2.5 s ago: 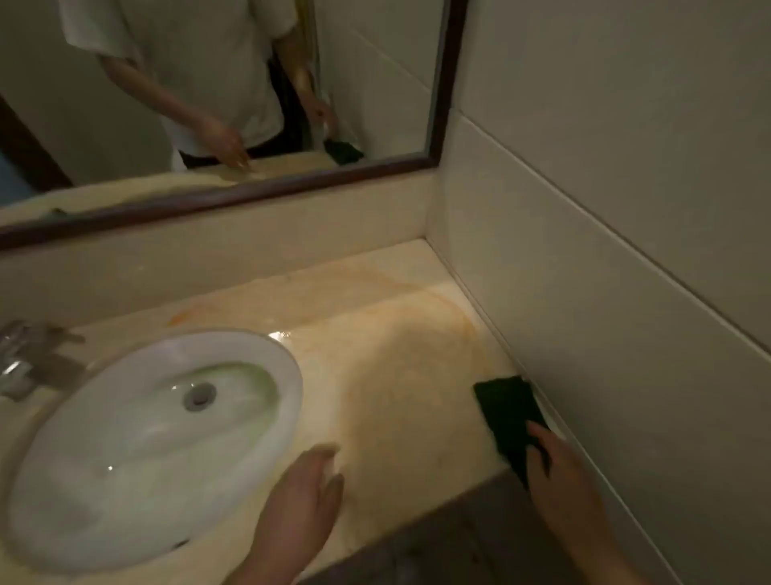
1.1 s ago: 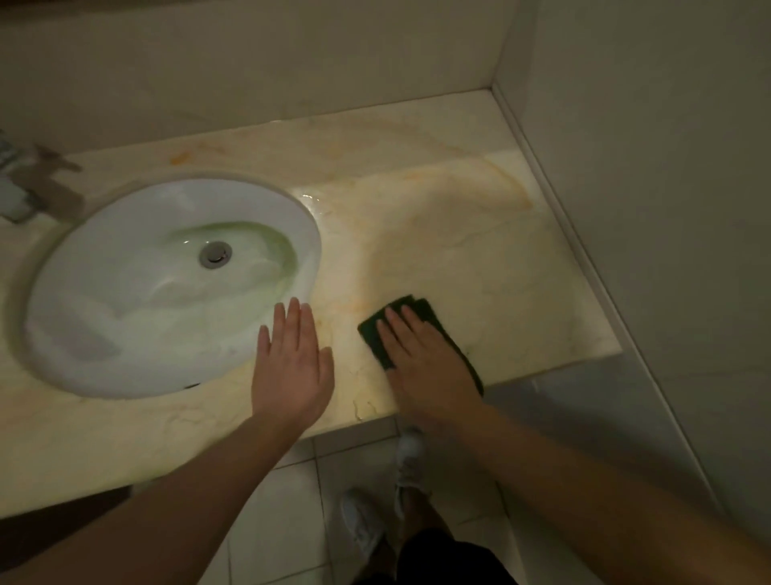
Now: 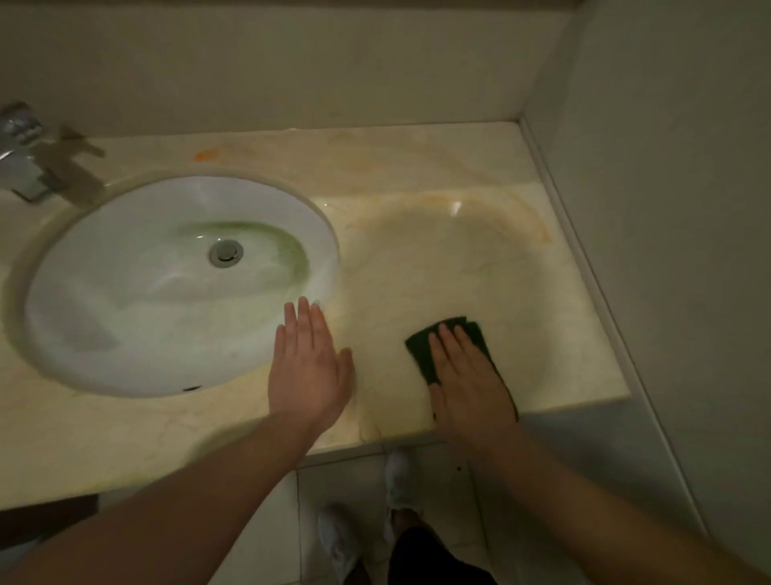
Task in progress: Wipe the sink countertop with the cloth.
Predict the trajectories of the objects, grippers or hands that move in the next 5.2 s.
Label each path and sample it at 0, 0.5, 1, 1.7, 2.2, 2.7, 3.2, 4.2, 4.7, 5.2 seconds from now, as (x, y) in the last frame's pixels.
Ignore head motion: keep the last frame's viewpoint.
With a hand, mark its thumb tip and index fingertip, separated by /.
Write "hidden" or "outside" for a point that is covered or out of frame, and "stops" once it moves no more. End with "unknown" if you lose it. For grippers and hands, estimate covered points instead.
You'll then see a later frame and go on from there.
dark green cloth: (454, 356) (534, 210) (421, 257) (410, 256) (418, 215) (430, 143) (374, 143) (230, 145) (166, 145) (119, 150)
left hand: (342, 348)/(311, 305) (370, 303)/(340, 265) (369, 304)/(340, 270) (368, 307)/(340, 272) (377, 260)/(349, 227) (380, 257)/(350, 224) (397, 165)/(383, 127) (275, 154)/(233, 137) (208, 156)/(172, 139) (154, 159)/(123, 143)
right hand: (437, 383)/(442, 341) (517, 213)/(535, 188) (413, 282)/(401, 246) (408, 282)/(384, 253) (412, 234)/(404, 205) (407, 147)/(426, 123) (425, 183)/(434, 143) (360, 161)/(385, 141) stops

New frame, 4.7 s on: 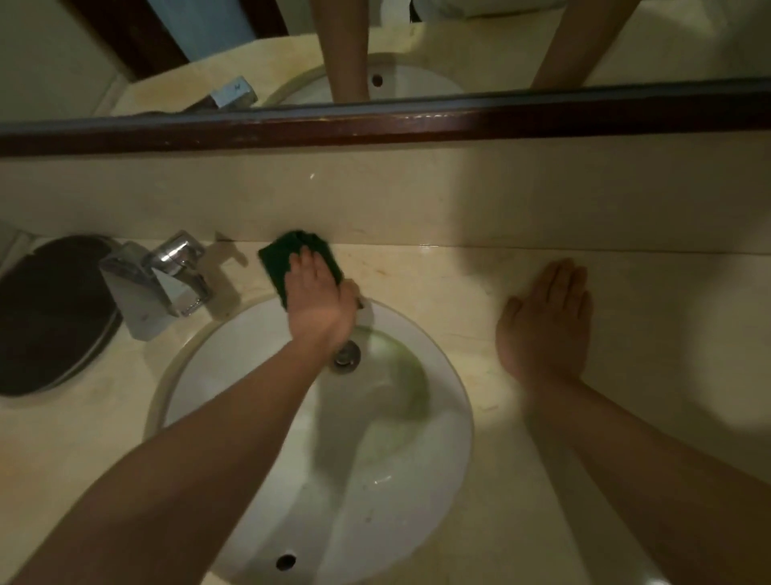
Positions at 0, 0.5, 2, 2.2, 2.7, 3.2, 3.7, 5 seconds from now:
dark green cloth: (301, 265) (259, 263) outside outside outside outside outside (63, 504)
left hand: (340, 279)/(309, 253) (289, 273)/(264, 252) outside outside/(591, 560) outside outside outside/(195, 538) (16, 500)/(27, 446)
right hand: (520, 306)/(563, 275) (520, 306)/(560, 274) (640, 495)/(650, 435) (640, 559)/(666, 503) outside/(548, 562) outside/(550, 567) outside/(537, 572) (32, 532)/(56, 473)

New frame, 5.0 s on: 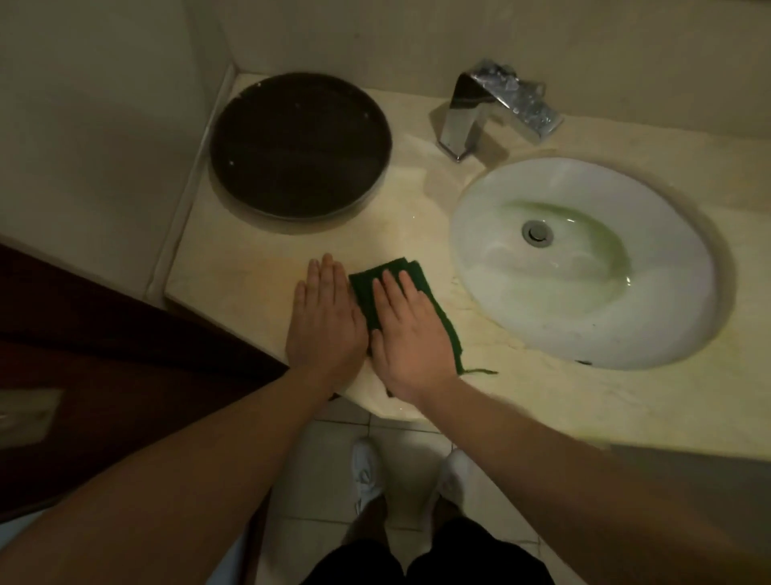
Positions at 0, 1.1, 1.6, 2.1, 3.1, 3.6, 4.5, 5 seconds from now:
dark green cloth: (404, 308) (504, 361) (425, 236) (377, 271) (304, 253) (309, 250) (303, 317) (272, 307)
left hand: (355, 303)/(333, 263) (351, 301)/(328, 259) (352, 302)/(329, 261) (350, 292)/(329, 254) (327, 284)/(290, 251) (335, 248)/(275, 211) (318, 324)/(278, 276) (294, 314)/(251, 267)
right hand: (376, 331)/(382, 284) (482, 369)/(513, 332) (400, 247)/(423, 212) (356, 292)/(349, 249) (314, 236)/(284, 228) (383, 243)/(373, 212) (377, 238)/(374, 207) (477, 336)/(489, 288)

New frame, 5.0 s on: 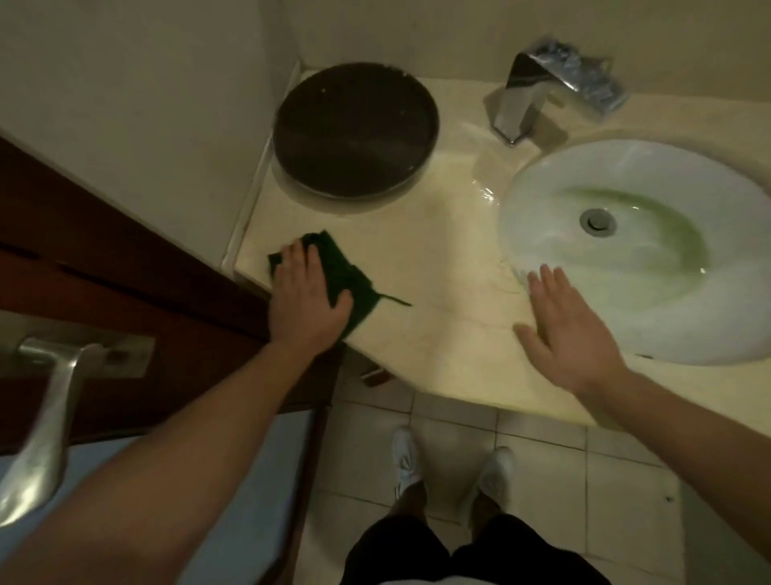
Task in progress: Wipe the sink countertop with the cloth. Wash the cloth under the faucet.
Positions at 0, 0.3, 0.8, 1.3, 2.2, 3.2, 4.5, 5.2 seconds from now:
dark green cloth: (325, 283) (422, 308) (476, 329) (428, 216) (448, 323) (735, 361) (686, 195) outside
left hand: (345, 291)/(308, 247) (445, 326)/(412, 272) (418, 286)/(395, 241) (388, 274)/(360, 232) (384, 278)/(360, 236) (613, 312)/(577, 264) (656, 174)/(648, 190) outside
right hand: (523, 319)/(538, 273) (530, 325)/(537, 282) (479, 329)/(491, 276) (412, 209)/(435, 174) (441, 333)/(454, 287) (752, 338)/(758, 361) (726, 146)/(738, 158) outside

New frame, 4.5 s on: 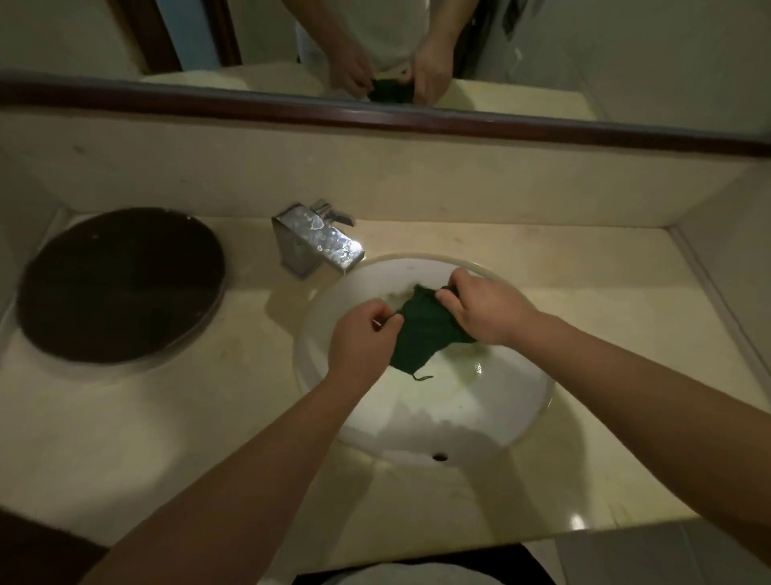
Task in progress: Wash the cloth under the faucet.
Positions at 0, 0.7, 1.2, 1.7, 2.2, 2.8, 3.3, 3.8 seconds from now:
dark green cloth: (423, 328) (476, 255) (419, 302) (367, 311) (375, 311) (364, 305) (358, 302) (354, 307)
left hand: (396, 315)/(392, 330) (481, 286)/(440, 227) (394, 280)/(400, 267) (349, 272)/(358, 274) (351, 261)/(368, 268) (333, 257)/(352, 257) (327, 259)/(341, 255) (345, 269)/(346, 287)
right hand: (439, 288)/(455, 291) (492, 182)/(494, 187) (483, 286)/(484, 287) (341, 213)/(350, 207) (383, 236)/(380, 255) (376, 283)/(354, 289) (377, 276)/(352, 286) (383, 272)/(359, 296)

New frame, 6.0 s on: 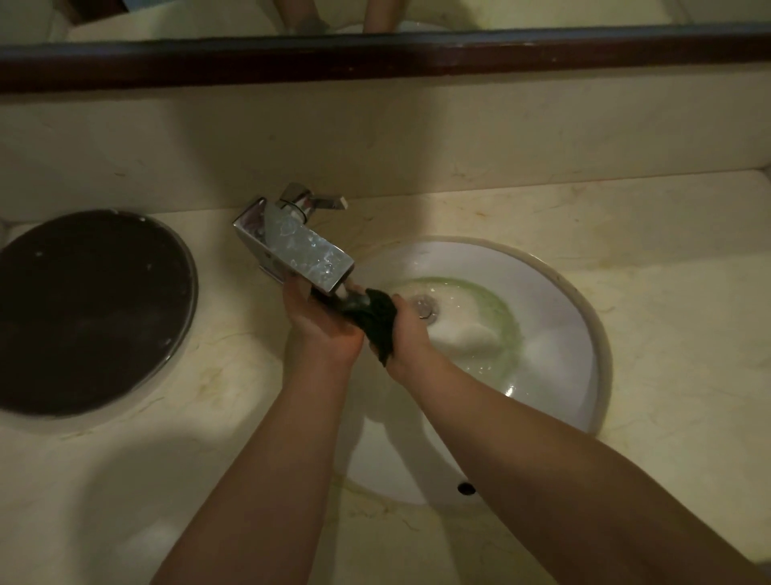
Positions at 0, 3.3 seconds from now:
dark green cloth: (367, 316) (347, 296)
left hand: (310, 268)/(332, 268) (336, 278)/(336, 274)
right hand: (389, 299)/(369, 308) (372, 269)/(352, 287)

